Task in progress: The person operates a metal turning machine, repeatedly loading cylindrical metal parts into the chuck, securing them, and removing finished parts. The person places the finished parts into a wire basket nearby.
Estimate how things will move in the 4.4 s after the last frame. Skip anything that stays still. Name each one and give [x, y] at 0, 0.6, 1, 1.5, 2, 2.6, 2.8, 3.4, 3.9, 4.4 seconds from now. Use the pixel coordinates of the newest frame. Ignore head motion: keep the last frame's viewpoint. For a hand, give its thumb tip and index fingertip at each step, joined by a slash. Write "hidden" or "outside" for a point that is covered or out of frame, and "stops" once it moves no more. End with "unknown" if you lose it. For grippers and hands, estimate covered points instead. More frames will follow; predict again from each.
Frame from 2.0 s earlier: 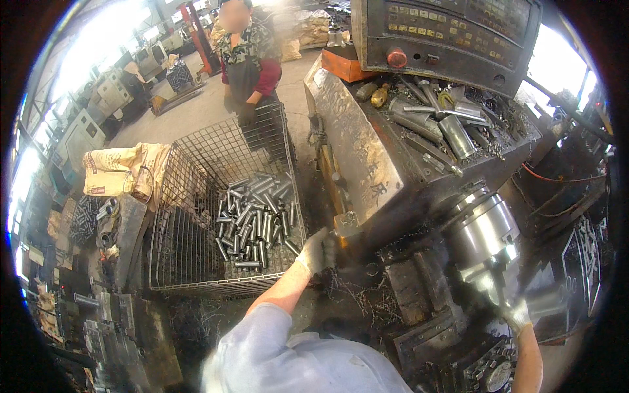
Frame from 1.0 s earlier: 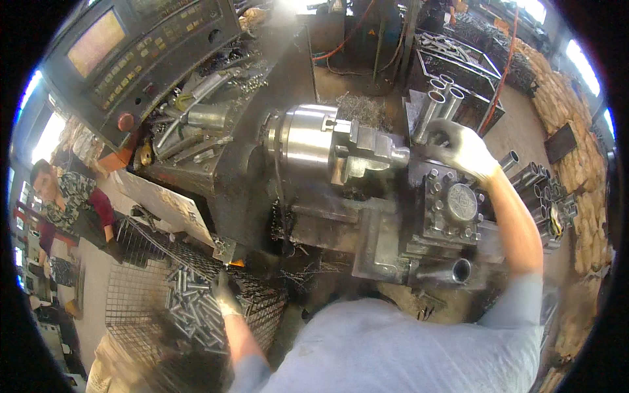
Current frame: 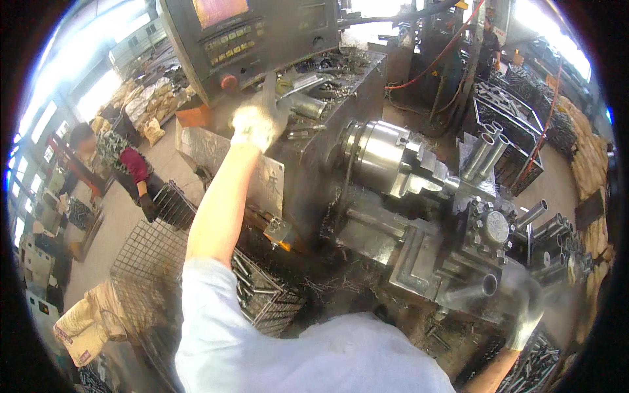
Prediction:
flared steel tube: [470, 290] [470, 290] [466, 287] outside outside outside stops
left hand: [281, 100]/[266, 74] [329, 238]/[332, 226] [336, 355]/[331, 348] outside outside unknown
right hand: [523, 291]/[526, 285] [489, 320]/[496, 306] [451, 292]/[459, 285] outside outside unknown

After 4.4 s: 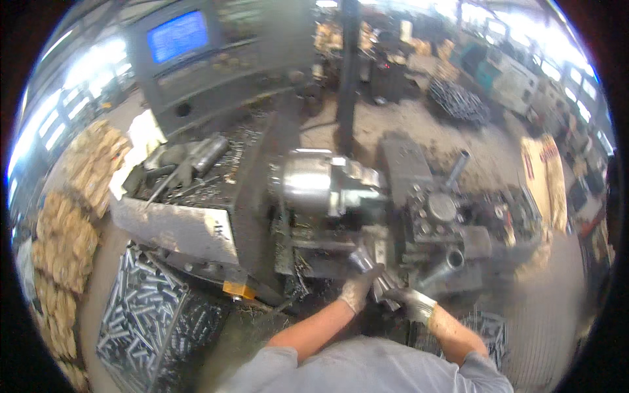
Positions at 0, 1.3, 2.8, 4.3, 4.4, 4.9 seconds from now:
flared steel tube: [441, 269] [340, 275] [385, 184] hidden hidden hidden
left hand: [379, 268]/[377, 268] [328, 253]/[343, 255] [228, 304]/[232, 302] outside unknown
right hand: [384, 291]/[378, 294] [381, 270]/[385, 261] [389, 185]/[385, 165] outside outside outside

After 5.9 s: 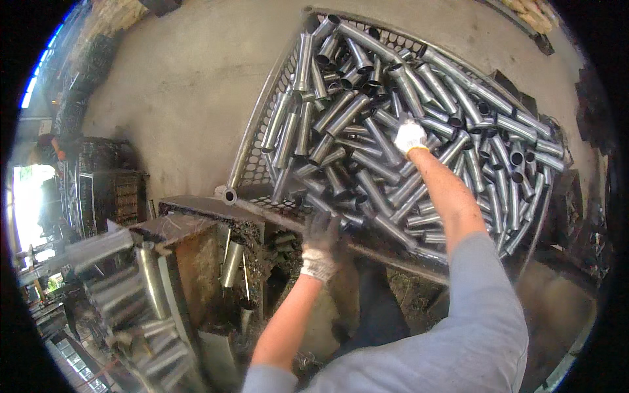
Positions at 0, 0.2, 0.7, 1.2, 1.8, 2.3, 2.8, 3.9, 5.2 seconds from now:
flared steel tube: [399, 106] [399, 106] [341, 219] outside outside outside stops
flared steel tube: hidden hidden [378, 130] [363, 233] outside outside outside outside outside
left hand: [343, 237]/[337, 216] [348, 235]/[339, 216] [359, 224]/[347, 207] [313, 389]/[311, 392] outside outside outside outside outside
right hand: [394, 132]/[402, 123] [393, 133]/[399, 121] [381, 145]/[387, 136] [362, 232]/[372, 200] outside outside outside/[179, 387] outside outside

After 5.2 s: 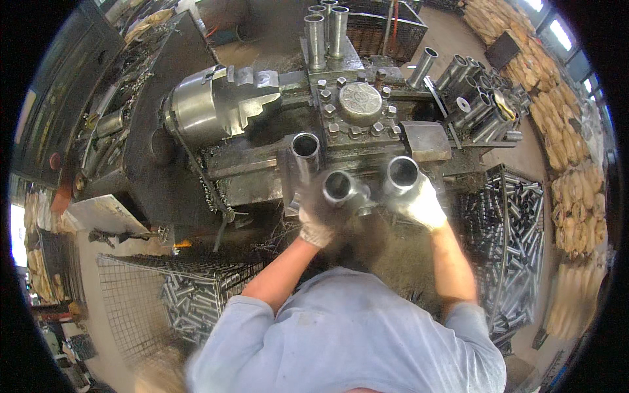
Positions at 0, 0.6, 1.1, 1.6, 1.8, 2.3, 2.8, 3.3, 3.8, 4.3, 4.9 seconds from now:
flared steel tube: [400, 182] [376, 179] [376, 179] [376, 179] [376, 179] [376, 179] [376, 179] [376, 179] [365, 200] outside outside
flared steel tube: [339, 192] [262, 228] [255, 186] [298, 84] [294, 91] [292, 86] [292, 88] [292, 88] [292, 88] hidden hidden
left hand: [359, 202]/[336, 175] [227, 211]/[256, 200] [224, 197]/[248, 167] [226, 249]/[232, 244] [198, 263]/[206, 262] [176, 260]/[185, 264] [112, 198]/[100, 188] [131, 167]/[115, 154] [299, 314]/[293, 313] [348, 376]/[351, 374] [450, 364]/[456, 360]
right hand: [382, 192]/[387, 170] [310, 217]/[311, 203] [276, 229]/[277, 187] [320, 95]/[314, 82] [307, 107]/[309, 94] [300, 104]/[291, 81] [432, 118]/[434, 109] [432, 199]/[432, 185] [363, 201]/[358, 201] outside outside

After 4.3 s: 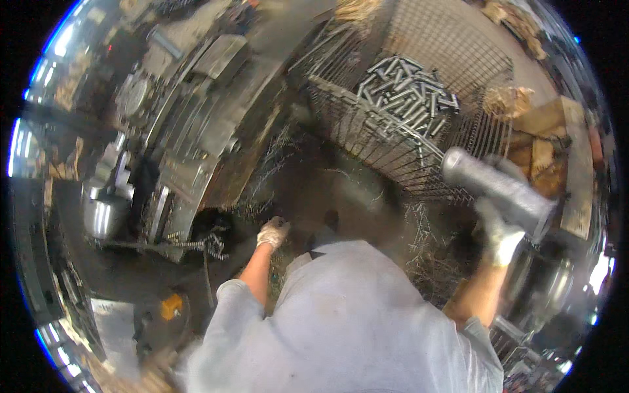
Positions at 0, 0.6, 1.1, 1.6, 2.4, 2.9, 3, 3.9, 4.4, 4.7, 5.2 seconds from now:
flared steel tube: [496, 192] [202, 124] [192, 120] [192, 120] [192, 120] [192, 120] [192, 120] [192, 120] [175, 220] [167, 216] [97, 169]
flared steel tube: [120, 142] [120, 142] [120, 142] [120, 142] [131, 125] [64, 95] [64, 151] hidden hidden hidden hidden
metal half sleeve: hidden hidden hidden hidden hidden hidden hidden [190, 175] [192, 176] [175, 187] [98, 143]
left hand: [289, 224]/[284, 223] [224, 325]/[224, 331] [201, 308]/[205, 314] [109, 200]/[84, 191] [97, 195]/[79, 195] [104, 176]/[80, 173] [126, 167]/[90, 173] [170, 214]/[184, 197] [166, 215]/[178, 205] [153, 220]/[164, 202] [165, 157]/[170, 150]
right hand: [470, 202]/[491, 164] [218, 143]/[214, 126] [199, 69]/[189, 66] [132, 87]/[129, 85] [155, 104]/[150, 99] [93, 92]/[71, 67] [109, 140]/[84, 106] [308, 73]/[312, 59] [209, 183]/[197, 169] [171, 187]/[178, 172] [116, 157]/[86, 144]

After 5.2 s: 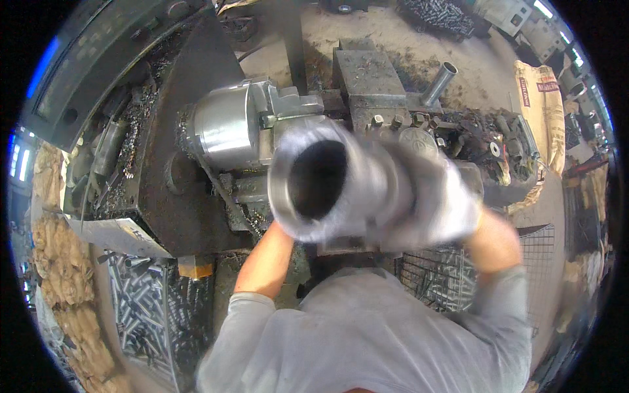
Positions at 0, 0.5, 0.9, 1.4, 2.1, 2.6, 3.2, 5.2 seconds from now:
flared steel tube: [339, 185] [336, 112] [323, 105] [333, 113] [333, 113] hidden hidden hidden
left hand: [342, 179]/[346, 170] [258, 247]/[257, 242] [191, 285]/[202, 290] [185, 282]/[174, 283] [174, 60]/[141, 39] [306, 356]/[305, 356] [389, 354]/[389, 354] outside
right hand: [378, 224]/[362, 137] [355, 133]/[341, 109] [338, 127]/[337, 113] [388, 155]/[380, 127] [367, 269]/[363, 253] [319, 300]/[307, 292] outside outside

